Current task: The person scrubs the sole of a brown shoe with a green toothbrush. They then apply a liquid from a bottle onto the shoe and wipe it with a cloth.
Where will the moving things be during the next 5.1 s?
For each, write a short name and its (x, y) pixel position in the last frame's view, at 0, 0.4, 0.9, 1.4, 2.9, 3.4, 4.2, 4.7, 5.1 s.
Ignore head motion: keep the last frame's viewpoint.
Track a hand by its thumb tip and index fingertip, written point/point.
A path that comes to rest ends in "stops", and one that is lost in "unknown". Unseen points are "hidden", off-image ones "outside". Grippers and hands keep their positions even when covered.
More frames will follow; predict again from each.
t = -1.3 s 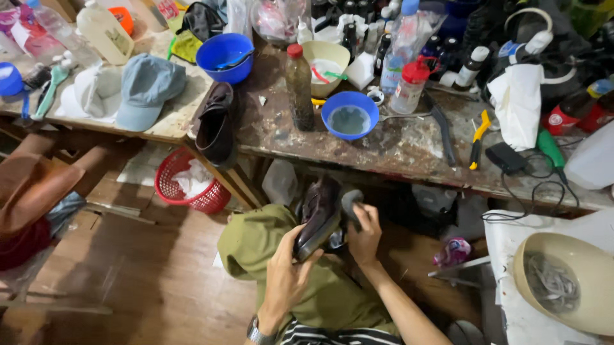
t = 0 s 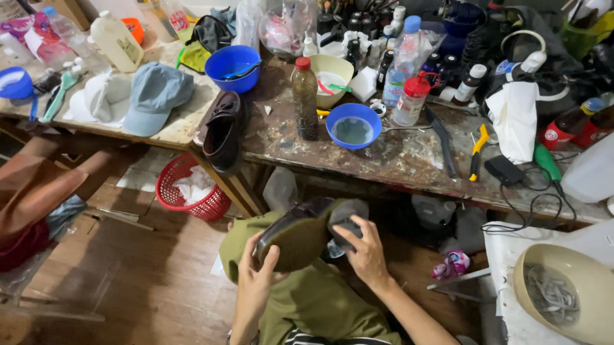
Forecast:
dark brown leather shoe: (299, 236) (302, 238) (303, 241) (310, 236) (306, 228) (306, 223) (304, 227) (302, 228) (304, 223)
gray cloth: (347, 220) (361, 249) (363, 232) (368, 220) (360, 212) (346, 232) (363, 207) (371, 206) (350, 228)
left hand: (276, 248)/(271, 235) (267, 252)/(264, 243) (272, 255)/(268, 241) (287, 261)/(278, 240) (290, 274)/(276, 245) (271, 260)/(262, 241) (265, 256)/(263, 240) (253, 260)/(258, 242) (261, 256)/(259, 240)
right hand: (350, 243)/(336, 227) (364, 251)/(358, 242) (357, 241)/(359, 223) (361, 225)/(368, 213) (367, 229)/(352, 216) (345, 249)/(347, 229) (356, 223)/(352, 205) (364, 221)/(365, 200) (349, 244)/(342, 220)

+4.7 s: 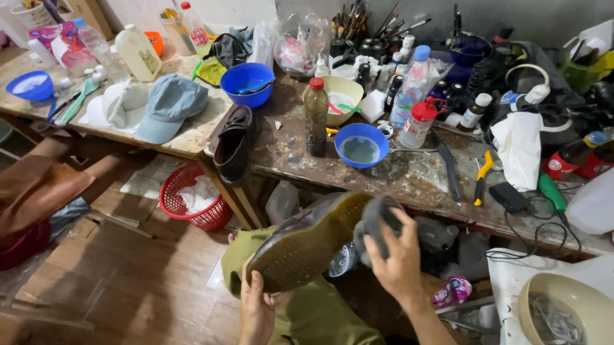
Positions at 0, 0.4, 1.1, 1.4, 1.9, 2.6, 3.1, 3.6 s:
dark brown leather shoe: (307, 242) (309, 238) (304, 235) (306, 239) (306, 249) (318, 247) (356, 260) (331, 285)
gray cloth: (377, 224) (354, 245) (354, 243) (388, 240) (368, 257) (389, 225) (405, 211) (346, 242)
left hand: (256, 272)/(262, 254) (264, 268)/(263, 252) (265, 271)/(259, 249) (255, 266)/(255, 250) (263, 272)/(262, 258) (282, 297)/(273, 269) (321, 331)/(320, 300) unknown
right hand: (369, 238)/(372, 218) (352, 261)/(347, 236) (354, 259)/(346, 236) (404, 238)/(397, 226) (366, 255)/(363, 239) (378, 226)/(389, 222) (409, 225)/(404, 210) (352, 264)/(353, 247)

